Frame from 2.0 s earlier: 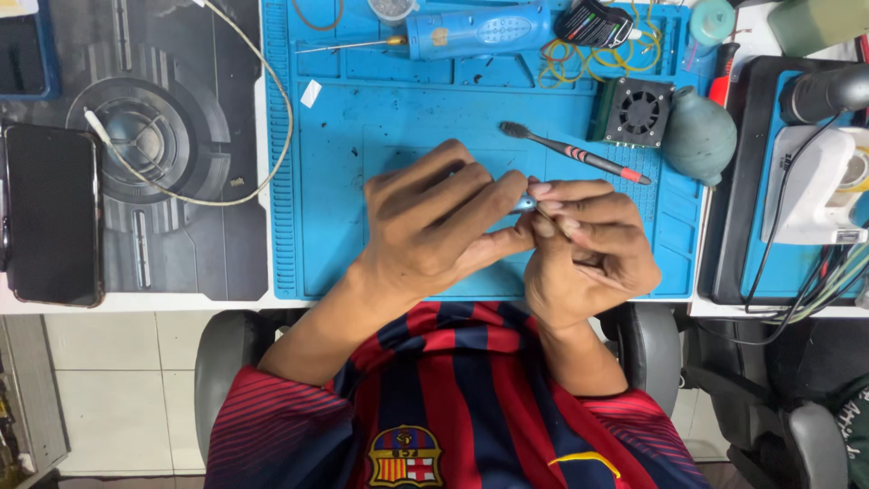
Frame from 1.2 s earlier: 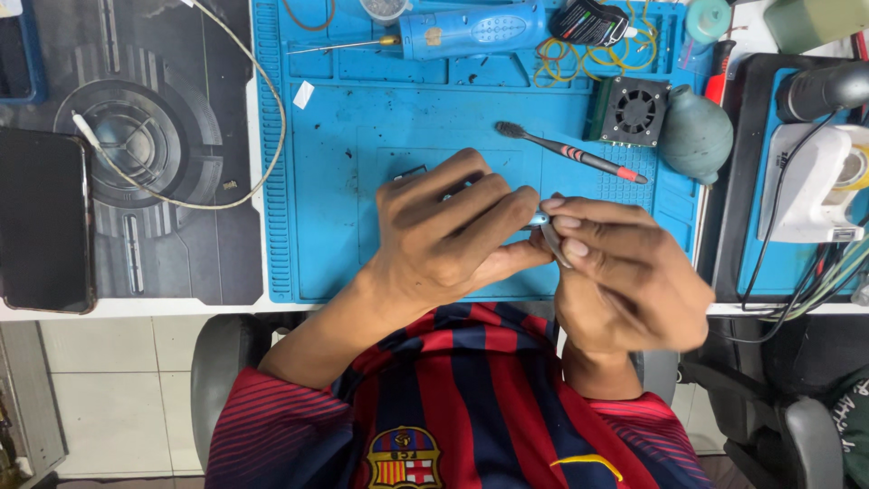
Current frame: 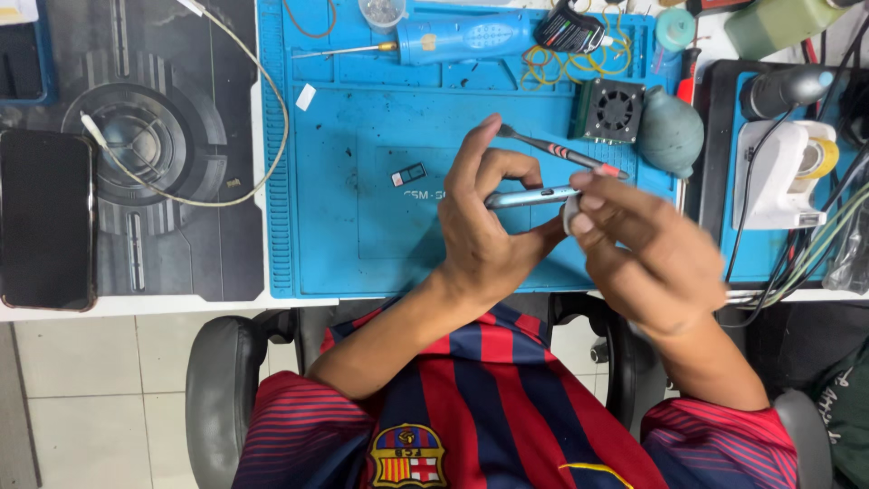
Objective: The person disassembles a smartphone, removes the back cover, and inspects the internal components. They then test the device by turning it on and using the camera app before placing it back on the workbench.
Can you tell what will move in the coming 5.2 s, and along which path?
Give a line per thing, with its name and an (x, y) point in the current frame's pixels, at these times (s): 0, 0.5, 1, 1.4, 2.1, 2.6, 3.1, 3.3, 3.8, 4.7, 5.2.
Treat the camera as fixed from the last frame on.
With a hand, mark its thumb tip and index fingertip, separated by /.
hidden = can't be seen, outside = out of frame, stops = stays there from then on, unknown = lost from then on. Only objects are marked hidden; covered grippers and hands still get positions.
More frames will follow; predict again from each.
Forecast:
smartphone body: (532, 198) (552, 194) (556, 203) (542, 191) (501, 195) (512, 197) (509, 195) (513, 200) (510, 209) (477, 220) (500, 216)
blue phone back cover: (532, 196) (552, 191) (556, 200) (542, 188) (501, 192) (512, 194) (510, 190) (514, 196) (510, 205) (477, 216) (500, 210)
thin metal pry pick: (572, 215) (582, 209) (582, 219) (555, 205) (592, 210) (608, 213) (604, 218) (603, 220) (601, 224) hidden hidden
left hand: (584, 199)/(489, 123) (598, 205)/(522, 105) (587, 214)/(533, 115) (592, 198)/(518, 116) (597, 211)/(596, 109) (593, 203)/(603, 145) (613, 197)/(665, 134) (619, 216)/(675, 157) (531, 213)/(591, 169) (500, 283)/(494, 143) (128, 215)/outside
right hand: (571, 201)/(597, 235) (586, 208)/(607, 216) (581, 216)/(599, 218) (554, 208)/(572, 209) (600, 203)/(622, 214) (612, 218)/(634, 220) (642, 216)/(658, 221) (635, 241)/(656, 243) (597, 229)/(617, 236) (553, 223)/(560, 222) (577, 219)/(587, 226)

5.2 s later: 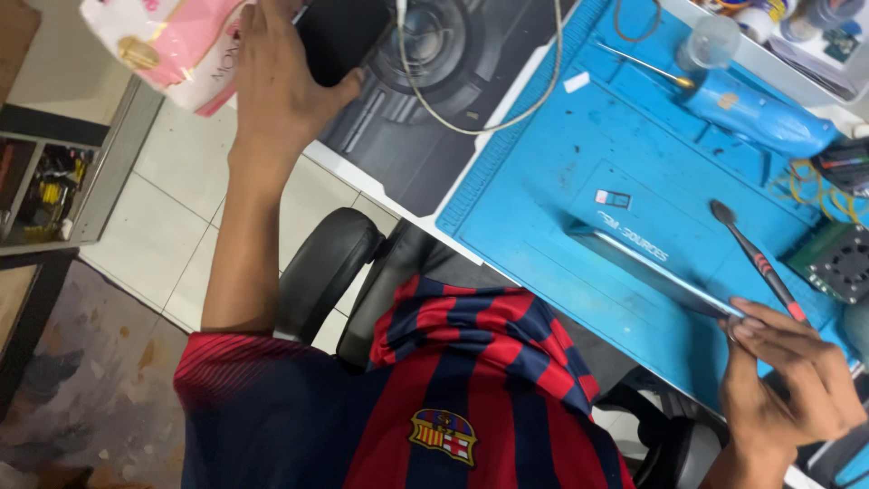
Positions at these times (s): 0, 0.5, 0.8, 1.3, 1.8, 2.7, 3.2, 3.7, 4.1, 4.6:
smartphone body: (652, 272) (648, 264) (646, 263) (644, 264) (637, 259) (624, 243) (669, 269) stops
blue phone back cover: (656, 266) (652, 256) (650, 256) (647, 259) (639, 256) (625, 240) (671, 264) stops
thin metal pry pick: hidden hidden hidden hidden (681, 290) (648, 267) hidden hidden hidden hidden
left hand: (355, 72)/outside (410, 105)/outside (586, 279)/(637, 175) (648, 287)/(666, 260) (650, 283)/(668, 259) (633, 278)/(661, 240) (630, 288)/(659, 245) (627, 284)/(657, 236) (637, 272)/(644, 237) (608, 280)/(659, 235)
right hand: (734, 320)/(741, 333) (731, 311)/(740, 330) (724, 310)/(734, 327) (701, 296)/(716, 317) (682, 291)/(699, 304) (646, 276)/(664, 276) (772, 289)/(771, 284) (702, 307)/(745, 274) stops

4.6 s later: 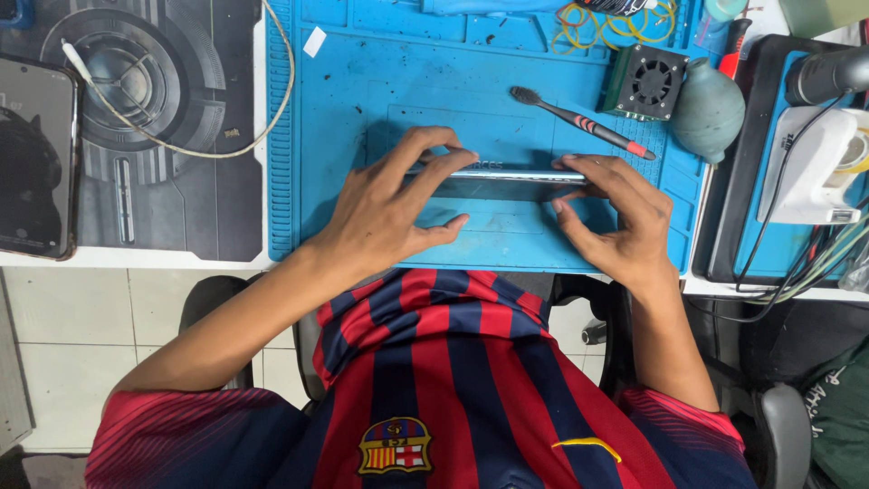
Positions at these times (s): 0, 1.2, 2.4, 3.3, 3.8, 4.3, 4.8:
smartphone body: (497, 181) (498, 187) (449, 156) (449, 161) (437, 163) (446, 179) (460, 192)
blue phone back cover: (497, 173) (498, 181) (441, 109) (441, 133) (431, 141) (446, 159) (460, 177)
thin metal pry pick: hidden hidden (514, 161) (513, 165) (505, 174) (505, 185) (514, 190)
left hand: (461, 222)/(469, 160) (452, 230)/(470, 152) (448, 152)/(392, 88) (500, 174)/(428, 117) (486, 172)/(421, 117) (492, 182)/(439, 136) (498, 186)/(442, 155)
right hand: (557, 197)/(565, 155) (558, 209)/(572, 162) (527, 163)/(538, 150) (519, 173)/(536, 165) (503, 176)/(524, 171) (497, 184)/(519, 194) (509, 184)/(528, 204)

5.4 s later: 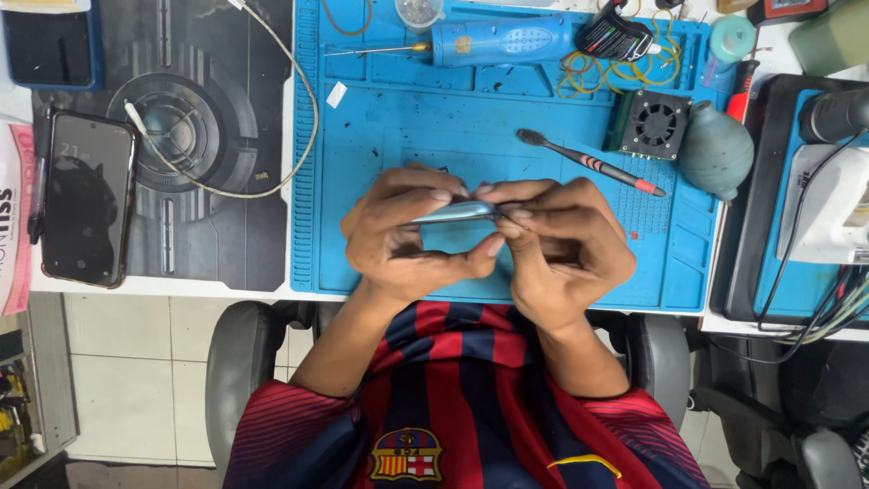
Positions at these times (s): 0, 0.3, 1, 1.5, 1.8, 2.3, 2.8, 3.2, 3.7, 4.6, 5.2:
smartphone body: (455, 224) (464, 217) (480, 221) (486, 225) (492, 228) (493, 226) (482, 234) (474, 225) (471, 225) (498, 225) (520, 209)
blue phone back cover: (455, 211) (464, 200) (480, 212) (486, 217) (495, 220) (493, 218) (488, 223) (473, 214) (469, 215) (498, 221) (520, 205)
thin metal pry pick: (498, 217) (530, 212) (542, 225) (543, 230) (524, 225) (549, 227) (499, 237) (500, 238) (512, 245) (539, 227) (606, 207)
left hand: (506, 241)/(444, 190) (514, 210)/(444, 171) (534, 226)/(460, 180) (534, 229)/(469, 192) (541, 240)/(481, 197) (538, 222)/(481, 187) (528, 239)/(489, 207) (550, 240)/(446, 179) (548, 229)/(413, 175) (566, 213)/(564, 151) (562, 228)/(567, 151)
right hand: (504, 208)/(524, 217) (525, 211)/(544, 216) (551, 230)/(569, 235) (549, 231)/(569, 239) (531, 224)/(552, 237) (558, 220)/(577, 226) (498, 246)/(500, 240) (511, 227)/(514, 222) (505, 229)/(523, 247) (533, 225)/(545, 233) (615, 200)/(622, 214)

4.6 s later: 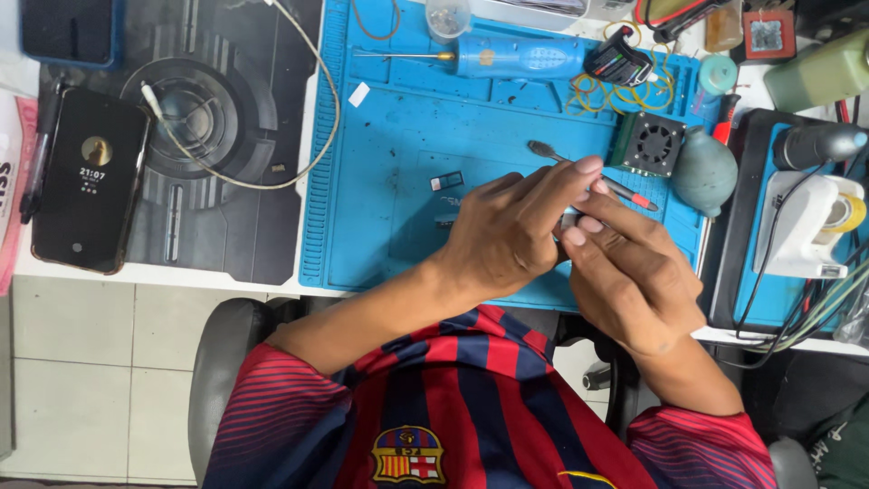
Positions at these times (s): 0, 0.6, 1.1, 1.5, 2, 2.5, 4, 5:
smartphone body: (523, 220) (544, 206) (526, 218) (545, 223) (547, 228) (537, 220) (545, 201) (510, 183)
blue phone back cover: (523, 216) (543, 202) (524, 215) (536, 208) (537, 196) (545, 221) (555, 190) (582, 175)
thin metal pry pick: (568, 220) (629, 204) (624, 204) (620, 203) (614, 201) (625, 206) hidden (653, 193)
left hand: (581, 214)/(590, 152) (574, 230)/(588, 154) (580, 221)/(634, 189) (564, 229)/(609, 195) (553, 269)/(586, 202) (520, 242)/(568, 149) (570, 262)/(511, 145) (512, 233)/(488, 123)
right hand: (560, 220)/(575, 225) (636, 199)/(647, 210) (630, 245)/(630, 230) (622, 213)/(636, 203) (626, 207)/(638, 196) (608, 221)/(623, 174) (573, 232)/(601, 204) (631, 182)/(663, 155)

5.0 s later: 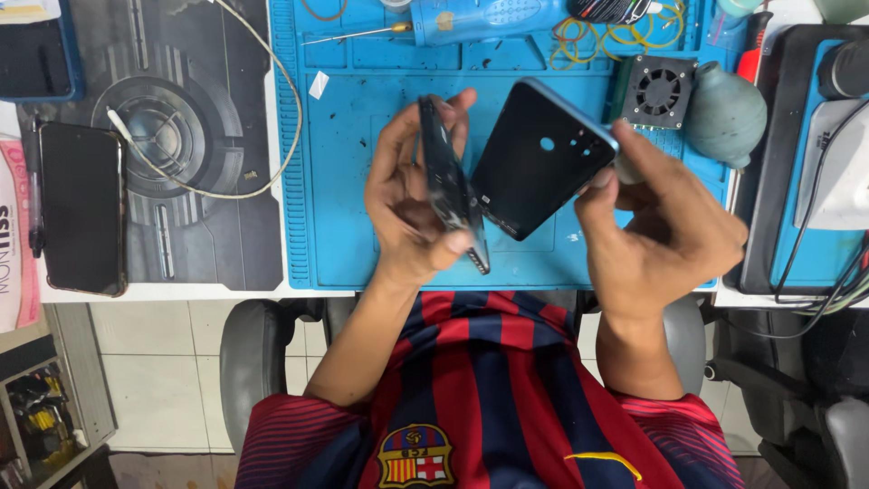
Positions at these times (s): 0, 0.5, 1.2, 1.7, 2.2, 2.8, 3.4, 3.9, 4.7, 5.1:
smartphone body: (451, 183) (332, 180) (402, 242) (407, 253) (435, 243) (463, 231) (473, 200) stops
blue phone back cover: (540, 158) (550, 127) (462, 121) (450, 92) (435, 90) stops
thin metal pry pick: (625, 168) hidden hidden hidden hidden hidden (587, 176) (601, 193) (608, 163) hidden
small SIM card tray: (404, 177) (404, 177) (404, 177) (404, 177) (403, 176) (429, 109) (446, 77) stops
left hand: (463, 235)/(432, 113) (250, 166)/(323, 103) (405, 277)/(334, 221) (405, 297)/(342, 190) (419, 282)/(396, 190) (444, 268)/(427, 179) (450, 248)/(426, 160) (424, 236)/(403, 157) (458, 287)/(461, 214) (423, 245)/(426, 148)
right hand: (599, 159)/(632, 123) (605, 57)/(604, 57) (463, 203)/(452, 139) (506, 147)/(494, 118) (441, 185)/(418, 151) (466, 123)/(451, 89) (587, 172)/(591, 160) (598, 205)/(608, 183) (616, 171)/(623, 165) (596, 60)/(597, 54)

